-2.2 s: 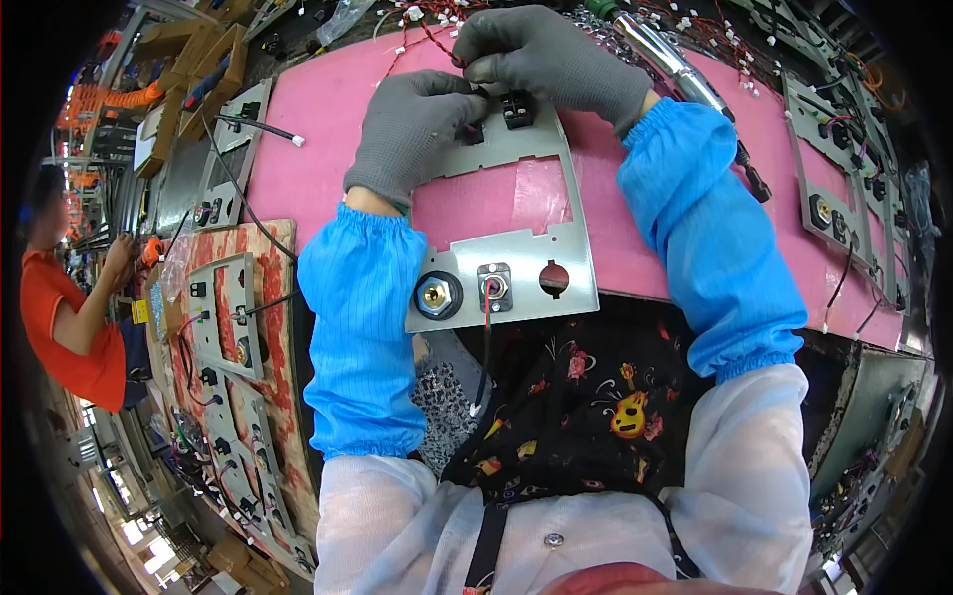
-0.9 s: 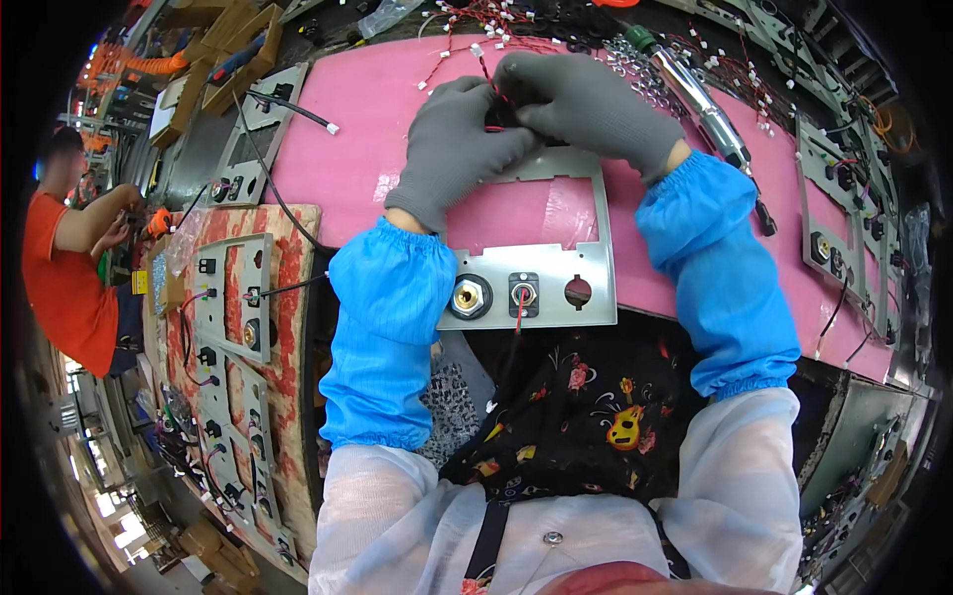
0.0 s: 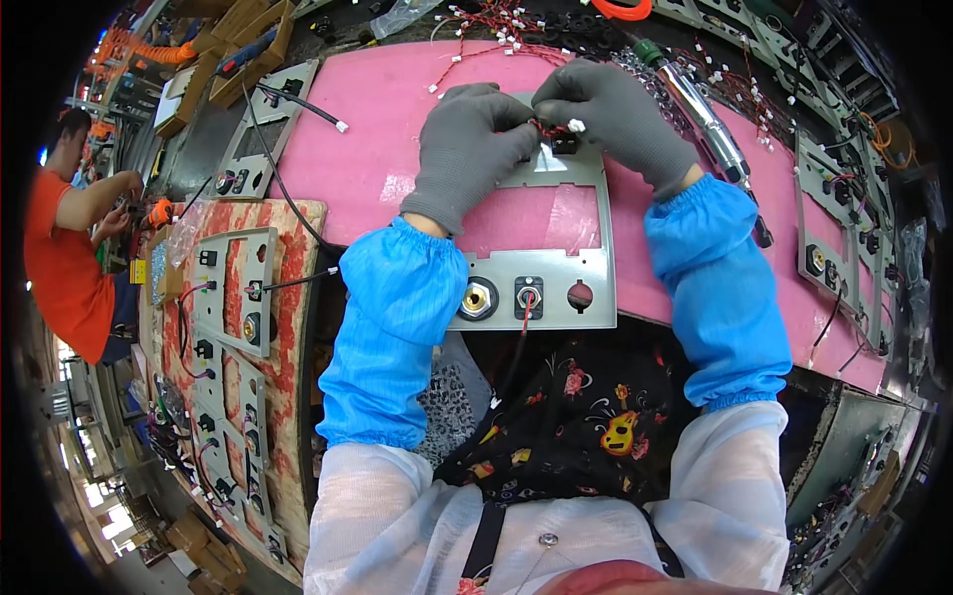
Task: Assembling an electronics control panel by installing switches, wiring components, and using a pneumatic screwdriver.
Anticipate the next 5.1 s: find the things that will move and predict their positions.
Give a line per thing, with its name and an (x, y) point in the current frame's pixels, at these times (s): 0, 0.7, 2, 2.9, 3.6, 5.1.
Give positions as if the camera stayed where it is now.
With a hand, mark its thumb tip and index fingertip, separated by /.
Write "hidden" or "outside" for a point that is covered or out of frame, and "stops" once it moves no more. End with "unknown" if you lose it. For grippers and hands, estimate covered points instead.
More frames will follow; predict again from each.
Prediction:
grey metal control panel: (536, 217) (536, 217) (516, 216) (524, 212) stops
red-black LED lead with white plug: (557, 131) (569, 132) (539, 132) (526, 117) (504, 128) (554, 140)
left hand: (525, 130)/(518, 120) (530, 134)/(523, 125) (499, 109)/(503, 98) (476, 78)/(496, 75) (454, 55)/(449, 51) outside
right hand: (547, 114)/(545, 104) (552, 114)/(553, 114) (534, 122)/(537, 115) (537, 135)/(513, 118) (537, 132)/(520, 128) (598, 44)/(592, 32)

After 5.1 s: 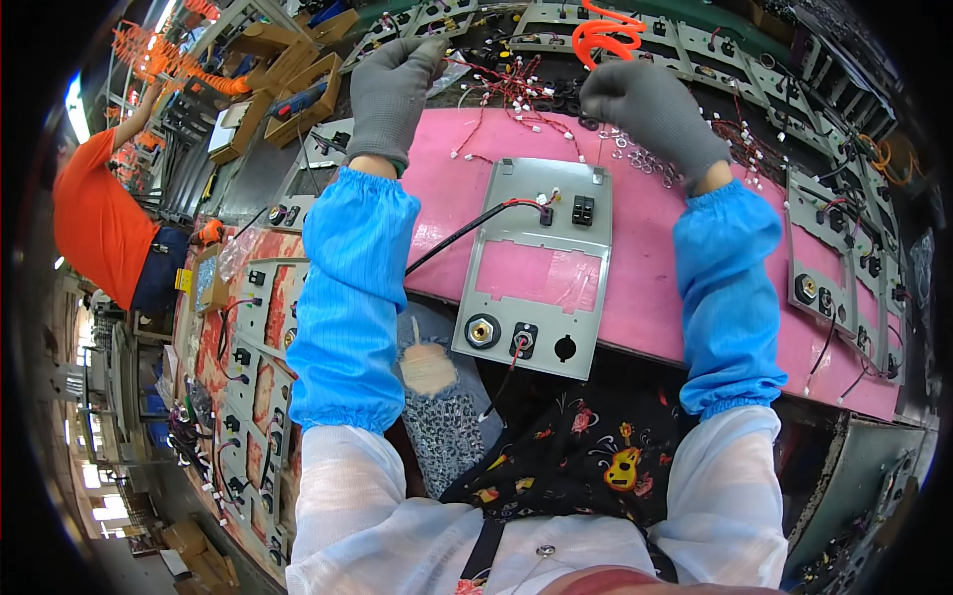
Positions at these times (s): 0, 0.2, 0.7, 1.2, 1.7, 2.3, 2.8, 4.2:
red-black LED lead with white plug: hidden hidden (557, 113) (576, 114) (589, 113) (585, 116) (574, 120) (574, 112)
left hand: (438, 42)/(440, 49) (458, 35)/(457, 41) (497, 122)/(494, 107) (542, 198)/(557, 187) (550, 198)/(561, 190) (547, 197)/(548, 186) (548, 199)/(557, 185) (552, 191)/(551, 173)
right hand: (592, 109)/(588, 98) (574, 82)/(573, 70) (556, 105)/(552, 106) (560, 145)/(561, 147) (582, 132)/(577, 132) (575, 128)/(570, 133) (560, 146)/(559, 151) (560, 160)/(562, 157)

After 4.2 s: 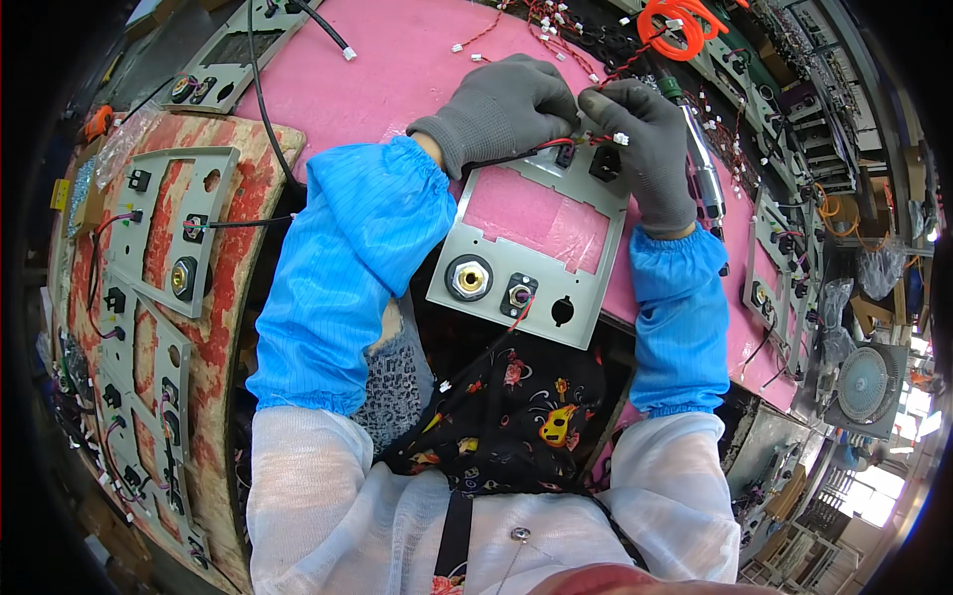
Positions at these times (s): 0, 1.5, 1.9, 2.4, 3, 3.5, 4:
red-black LED lead with white plug: (628, 62) (592, 79) (591, 88) (568, 105) (599, 100) (552, 120) (544, 155)
right hand: (592, 101)/(587, 97) (582, 133)/(580, 111) (578, 132)/(580, 121) (580, 131)/(577, 119) (591, 121)/(595, 106) (594, 118)/(591, 109) (584, 121)/(585, 118)

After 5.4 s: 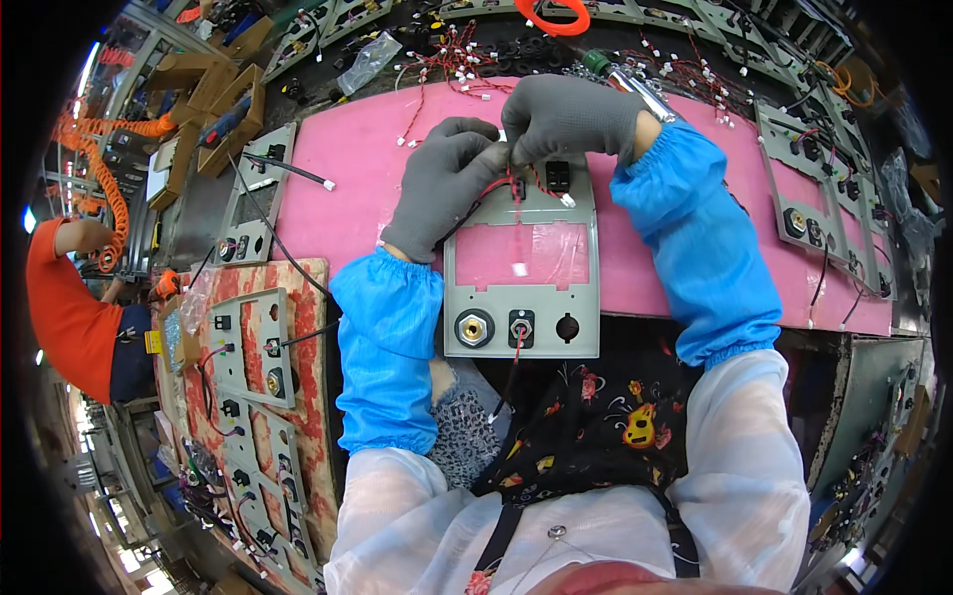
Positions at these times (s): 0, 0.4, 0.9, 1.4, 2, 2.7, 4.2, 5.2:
red-black LED lead with white plug: (517, 216) (480, 203) (491, 215) (474, 223) (475, 211) (454, 188) (467, 209) (467, 209)
left hand: (503, 152)/(497, 152) (497, 154)/(500, 142) (487, 150)/(493, 132) (478, 150)/(489, 135) (472, 155)/(487, 135) (470, 161)/(477, 142) (291, 138)/(303, 106) (542, 353)/(572, 268)
right hand: (524, 161)/(525, 149) (525, 162)/(524, 150) (525, 157)/(508, 154) (521, 166)/(504, 161) (505, 171)/(497, 163) (478, 168)/(469, 165) (913, 435)/(905, 433) (611, 319)/(584, 301)

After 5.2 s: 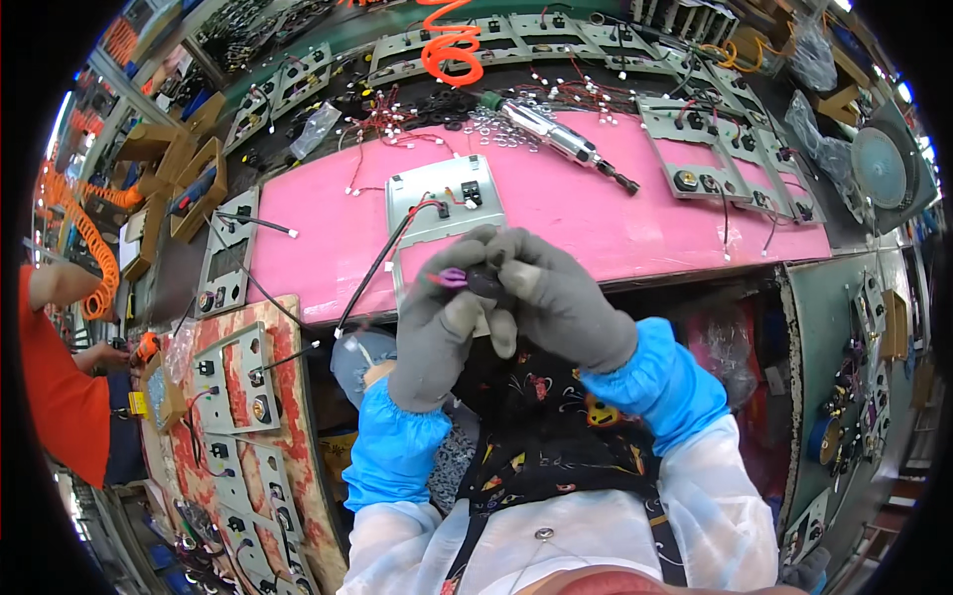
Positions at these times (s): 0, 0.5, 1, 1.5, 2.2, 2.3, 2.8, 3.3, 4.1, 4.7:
red-black LED lead with white plug: (404, 231) (404, 231) (404, 231) (404, 231) (404, 231) (404, 231) (404, 231) (404, 231) (409, 247) (423, 243)
black potentiometer with multicoloured wires: (479, 281) (406, 268) (431, 277) (483, 302) (439, 280) (423, 280) (426, 280) (432, 276) (441, 285) (441, 284)
left hand: (461, 297)/(479, 245) (385, 278)/(392, 250) (423, 281)/(420, 261) (473, 307)/(468, 282) (428, 296)/(431, 270) (410, 293)/(410, 273) (416, 295)/(419, 273) (423, 287)/(418, 271) (432, 301)/(428, 283) (433, 303)/(428, 279)
right hand: (512, 268)/(492, 265) (463, 125)/(462, 120) (471, 175)/(459, 159) (507, 305)/(488, 275) (537, 345)/(536, 309) (605, 359)/(605, 333) (668, 447)/(671, 444) (541, 131)/(528, 117) (441, 194)/(442, 192) (444, 192)/(448, 189)

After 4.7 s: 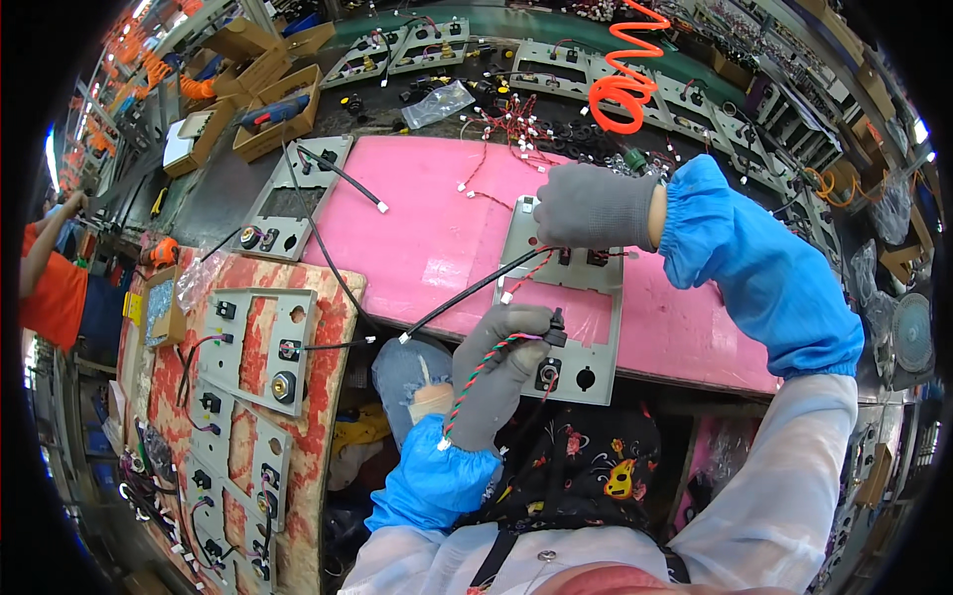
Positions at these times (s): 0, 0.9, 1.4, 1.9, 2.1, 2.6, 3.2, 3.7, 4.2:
grey metal control panel: (563, 302) (547, 289) (548, 288) (567, 280) (568, 184) (504, 275) (503, 289) (500, 287) (511, 294)
red-black LED lead with white plug: (529, 274) (521, 262) (517, 257) hidden hidden hidden hidden hidden hidden
black potentiometer with multicoloured wires: (554, 335) (521, 201) (517, 208) (519, 202) (514, 200) (496, 196) (495, 216) (496, 217) (501, 225)
left hand: (544, 353)/(537, 321) (524, 218)/(521, 208) (518, 220)/(508, 210) (528, 193)/(521, 194) (492, 117)/(501, 93) (456, 237)/(450, 184) (450, 264)/(446, 202) (432, 252)/(451, 200) (477, 257)/(470, 205)
right hand: (565, 229)/(569, 228) (572, 233)/(556, 228) (608, 272)/(620, 260) (623, 271)/(621, 236) (598, 294)/(652, 228) (640, 236)/(640, 222) (650, 212)/(648, 213) (533, 221)/(540, 207) (526, 248)/(513, 210)

